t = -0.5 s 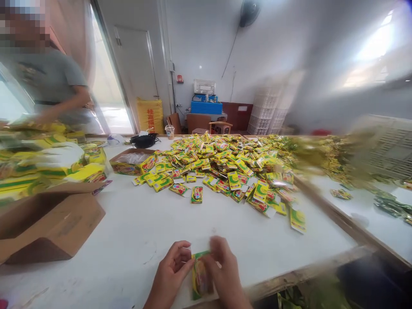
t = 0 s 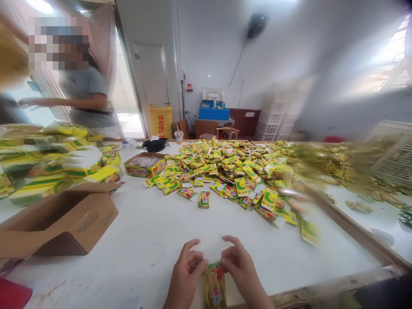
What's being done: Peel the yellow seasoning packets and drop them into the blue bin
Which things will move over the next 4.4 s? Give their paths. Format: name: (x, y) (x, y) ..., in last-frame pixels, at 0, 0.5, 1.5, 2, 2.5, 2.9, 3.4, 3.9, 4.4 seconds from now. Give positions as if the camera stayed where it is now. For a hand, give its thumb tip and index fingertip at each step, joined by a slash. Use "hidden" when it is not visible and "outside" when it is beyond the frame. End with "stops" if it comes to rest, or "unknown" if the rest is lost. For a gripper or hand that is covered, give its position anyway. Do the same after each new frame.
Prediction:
yellow seasoning packet: (187, 193) (187, 193) (187, 193) (187, 193) (199, 233) (214, 276) (217, 281) stops
left hand: (208, 256)/(206, 244) (211, 254)/(212, 249) (218, 278)/(220, 268) (202, 209)/(202, 199) (202, 237)/(198, 230) (212, 268)/(208, 255) (210, 257)/(212, 257) (217, 252)/(219, 249) (216, 265)/(220, 249)
right hand: (221, 258)/(220, 247) (220, 253)/(219, 253) (218, 275)/(218, 274) unknown

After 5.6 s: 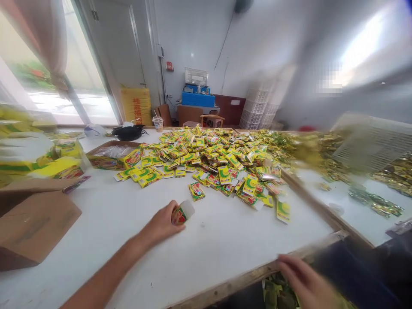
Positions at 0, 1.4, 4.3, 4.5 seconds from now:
yellow seasoning packet: (181, 214) (189, 279) hidden hidden
left hand: (185, 223)/(180, 215) (181, 254)/(182, 245) unknown
right hand: (279, 266)/(277, 261) (201, 252)/(199, 253) unknown

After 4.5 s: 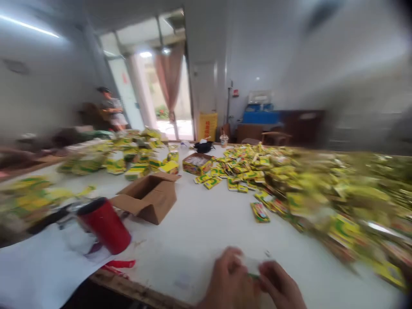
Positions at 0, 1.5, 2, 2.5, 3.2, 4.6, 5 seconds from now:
yellow seasoning packet: (253, 286) (255, 289) (295, 300) hidden hidden hidden hidden
yellow seasoning packet: (260, 212) (260, 212) (260, 212) (267, 235) (253, 292) (255, 298) (255, 301)
left hand: (245, 267)/(247, 261) (258, 280)/(258, 265) (261, 253)/(266, 246) (276, 241)/(275, 234) (256, 275)/(253, 261) (256, 275)/(259, 273) (258, 289)/(263, 275)
right hand: (261, 273)/(257, 266) (267, 283)/(261, 282) (320, 303)/(318, 305) unknown

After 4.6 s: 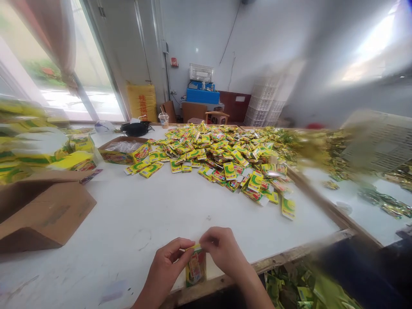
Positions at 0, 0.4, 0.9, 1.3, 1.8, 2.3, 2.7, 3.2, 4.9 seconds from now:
yellow seasoning packet: (151, 169) (151, 169) (151, 169) (157, 177) (187, 248) (189, 263) (184, 266) (186, 266) hidden
yellow seasoning packet: (207, 173) (207, 173) (207, 173) (207, 173) (207, 173) (207, 173) (207, 173) (207, 173) (222, 189)
left hand: (193, 249)/(196, 246) (195, 260)/(199, 246) (174, 188)/(173, 179) (161, 181)/(158, 179) (187, 257)/(179, 232) (190, 252)/(188, 245) (175, 250)/(173, 233) (184, 242)/(187, 236) (214, 189)/(222, 185)
right hand: (206, 244)/(201, 246) (205, 255)/(201, 253) unknown

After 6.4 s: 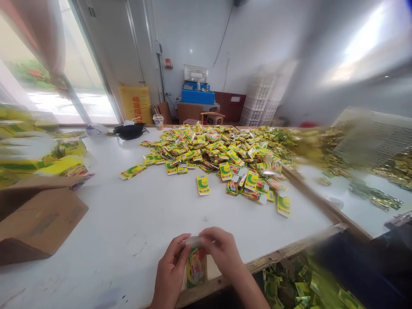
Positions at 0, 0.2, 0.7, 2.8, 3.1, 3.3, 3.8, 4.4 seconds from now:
yellow seasoning packet: (203, 185) (203, 185) (203, 185) (205, 182) (208, 205) (200, 241) (194, 263) (198, 264)
left hand: (191, 246)/(190, 237) (193, 242)/(192, 235) (194, 249)/(199, 241) (209, 186)/(212, 182) (208, 201)/(209, 200) (201, 237)/(202, 234) (187, 243)/(188, 241) (194, 241)/(196, 235)
right hand: (205, 241)/(200, 238) (204, 237)/(201, 236) (206, 242)/(201, 242) (328, 275)/(326, 266) unknown

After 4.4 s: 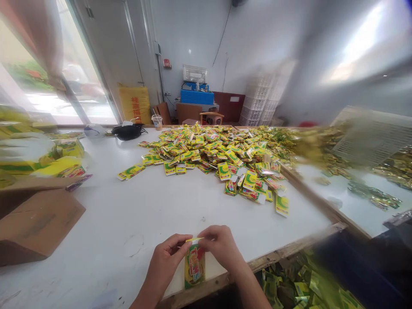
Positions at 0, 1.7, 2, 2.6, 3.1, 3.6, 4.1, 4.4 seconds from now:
yellow seasoning packet: hidden (282, 195) (230, 215) (196, 266) (194, 264) (196, 263) stops
right hand: (201, 241)/(198, 240) (276, 211)/(275, 196) (239, 221)/(236, 208) (202, 249)/(205, 240) (204, 247)/(200, 234) (201, 238)/(201, 237) (203, 239)/(200, 240) (203, 252)/(202, 243)

